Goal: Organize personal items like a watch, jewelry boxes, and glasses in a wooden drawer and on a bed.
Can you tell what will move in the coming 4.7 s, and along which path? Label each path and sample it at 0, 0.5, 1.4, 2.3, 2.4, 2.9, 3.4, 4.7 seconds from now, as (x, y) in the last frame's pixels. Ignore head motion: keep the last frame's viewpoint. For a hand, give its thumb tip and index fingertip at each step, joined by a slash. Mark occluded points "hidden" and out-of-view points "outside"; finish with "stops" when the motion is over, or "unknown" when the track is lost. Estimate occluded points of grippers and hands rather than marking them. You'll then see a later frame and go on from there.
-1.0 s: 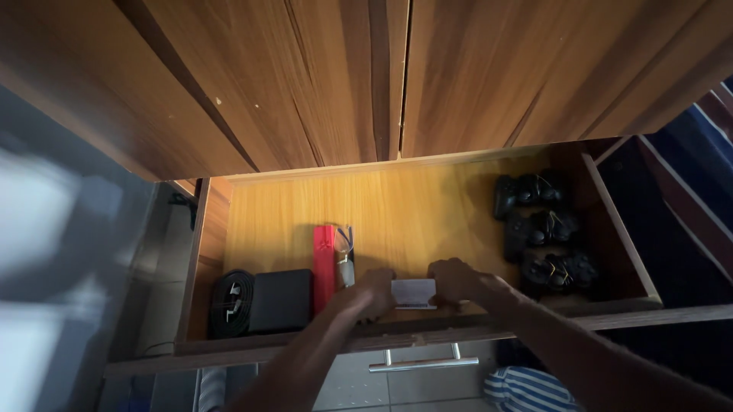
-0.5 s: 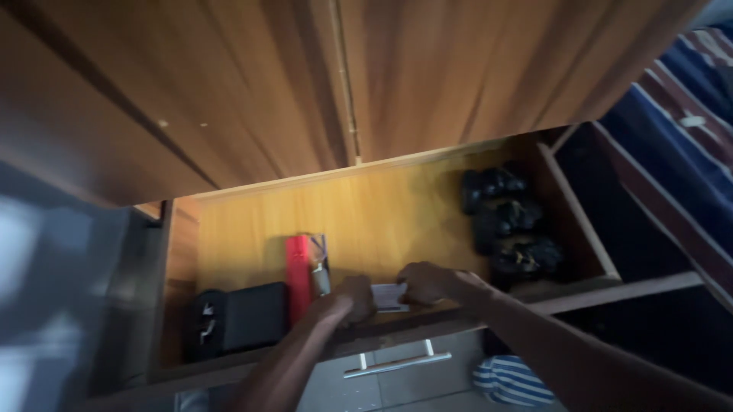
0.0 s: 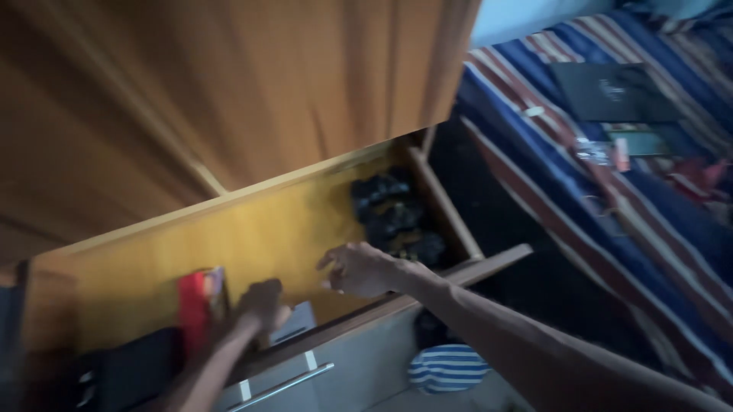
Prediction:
left hand: (292, 303)/(282, 293) (515, 206)/(506, 191) outside unknown
right hand: (328, 283)/(323, 268) (539, 210)/(527, 200) outside unknown

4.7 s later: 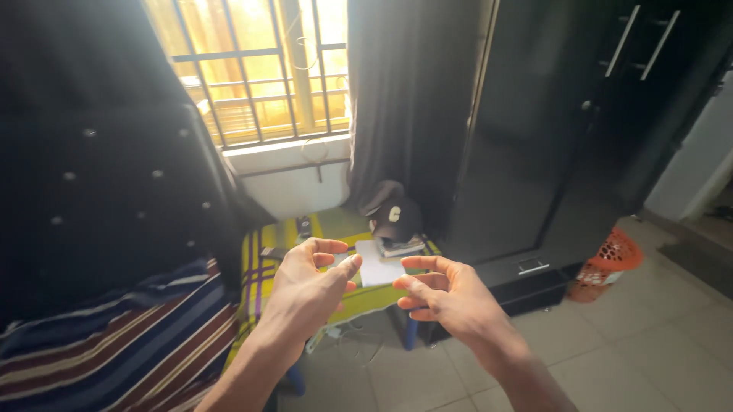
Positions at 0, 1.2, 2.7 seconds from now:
black baseball cap with white C: (396, 219) (360, 290) (369, 336)
left hand: (359, 257)/(342, 250) (344, 312)/(347, 322) (338, 340)/(338, 353)
right hand: (403, 278)/(403, 268) (346, 323)/(361, 328) (359, 382)/(366, 381)

